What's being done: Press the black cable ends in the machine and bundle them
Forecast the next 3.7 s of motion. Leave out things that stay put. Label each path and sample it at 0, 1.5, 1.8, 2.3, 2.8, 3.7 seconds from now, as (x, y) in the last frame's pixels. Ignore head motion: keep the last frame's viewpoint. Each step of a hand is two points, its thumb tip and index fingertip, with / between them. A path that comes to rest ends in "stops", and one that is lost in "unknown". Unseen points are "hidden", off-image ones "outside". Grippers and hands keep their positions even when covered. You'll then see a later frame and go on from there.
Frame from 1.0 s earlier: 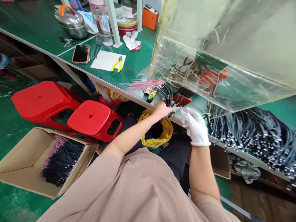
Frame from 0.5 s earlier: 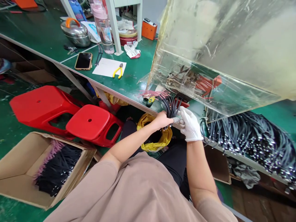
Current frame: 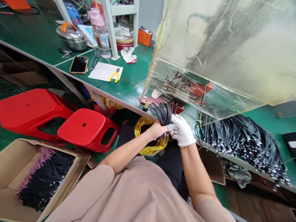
bundle of black cables with pink wire ends: (162, 112) (141, 125) (132, 116) (145, 123) (133, 116) (130, 117)
left hand: (180, 127)/(172, 129) (148, 134)/(151, 133) (151, 129)/(145, 129) (147, 133)/(150, 131) (147, 130)/(145, 132) (138, 128)/(139, 123)
right hand: (169, 116)/(173, 119) (147, 146)/(147, 141) (148, 143)/(147, 134) (151, 142)/(147, 132) unknown

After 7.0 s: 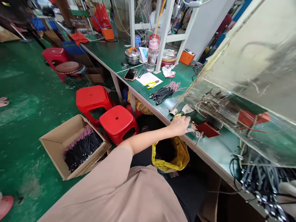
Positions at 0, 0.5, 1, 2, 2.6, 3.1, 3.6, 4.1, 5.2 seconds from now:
scraper with green and yellow handle: (182, 113) (181, 116) (183, 121) (204, 109) (182, 117) (211, 124) (176, 124) (188, 119) (168, 122)
pair of black cables: hidden hidden outside outside outside outside (277, 161) (219, 159) (197, 148)
left hand: (186, 128)/(187, 121) (175, 123)/(175, 118) (180, 124)/(182, 118) (199, 113)/(204, 109) (178, 119)/(182, 115) (201, 125)/(205, 122) (172, 126)/(175, 122) (180, 122)/(186, 115) (166, 124)/(167, 120)

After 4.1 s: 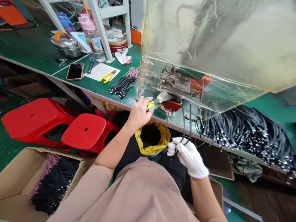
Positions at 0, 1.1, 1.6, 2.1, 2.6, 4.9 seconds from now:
scraper with green and yellow handle: (154, 103) (135, 114) (135, 112) (136, 110) (139, 106) (148, 102)
pair of black cables: (187, 126) (170, 125) (171, 115) (171, 116) (169, 111) (170, 110)
left hand: (148, 109)/(151, 100) (134, 117)/(135, 112) (132, 116)/(133, 110) (131, 115)/(133, 109) (138, 109)/(137, 104) (170, 121)/(170, 127)
right hand: (177, 144)/(174, 141) (167, 134)/(164, 132) (169, 105)/(169, 106) (171, 103)/(168, 100) (181, 110)/(181, 108) (232, 106)/(229, 108)

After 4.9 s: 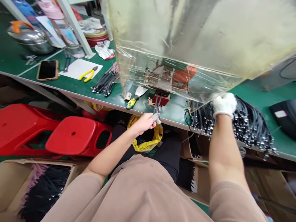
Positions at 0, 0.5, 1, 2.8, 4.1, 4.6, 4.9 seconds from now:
pair of black cables: (158, 105) (158, 106) (119, 122) (135, 131) (113, 129) (122, 112) (146, 104)
pair of black cables: hidden hidden (218, 109) (152, 110) (151, 107) stops
left hand: (158, 116)/(158, 122) (159, 119)/(157, 128) (107, 151)/(117, 165) (129, 147)/(128, 161) (114, 143)/(117, 140) (138, 119)/(135, 114) (158, 111)/(153, 105)

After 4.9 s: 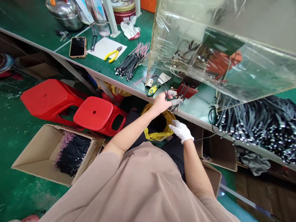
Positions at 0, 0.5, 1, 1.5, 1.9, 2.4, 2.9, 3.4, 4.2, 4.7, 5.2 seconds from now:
pair of black cables: (167, 94) (174, 92) (154, 118) (156, 120) (154, 116) (154, 121) (157, 116) (145, 113) (127, 36) hidden hidden
pair of black cables: (182, 94) (183, 95) (167, 117) (163, 119) (161, 119) (163, 117) (164, 116) (159, 122) (165, 128) (185, 130) (181, 119)
left hand: (181, 103)/(175, 96) (175, 112)/(178, 115) (162, 140)/(154, 151) (159, 140)/(154, 146) (149, 119)/(152, 115) (151, 116)/(152, 114) (160, 123)/(154, 114) (159, 124)/(159, 110) (130, 42)/(124, 27) (152, 89)/(148, 83) (180, 117)/(179, 114)
right hand: (169, 126)/(171, 121) (184, 99)/(181, 102) (162, 128)/(158, 125) (152, 124)/(149, 123) (154, 124)/(153, 114) unknown

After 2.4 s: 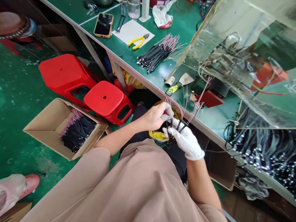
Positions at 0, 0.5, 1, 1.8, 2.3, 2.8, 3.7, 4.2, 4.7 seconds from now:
pair of black cables: (169, 122) (172, 118) (160, 112) (163, 21) hidden hidden hidden hidden hidden
pair of black cables: (185, 123) (188, 122) (181, 127) (180, 133) (206, 143) (206, 130) (214, 114) stops
left hand: (166, 117)/(168, 115) (174, 126)/(168, 114) (175, 127)/(175, 111) (165, 29)/(164, 9) (177, 88)/(174, 81) (198, 125)/(197, 121) (189, 113)/(186, 109) (187, 113)/(185, 110) (186, 114)/(185, 109)

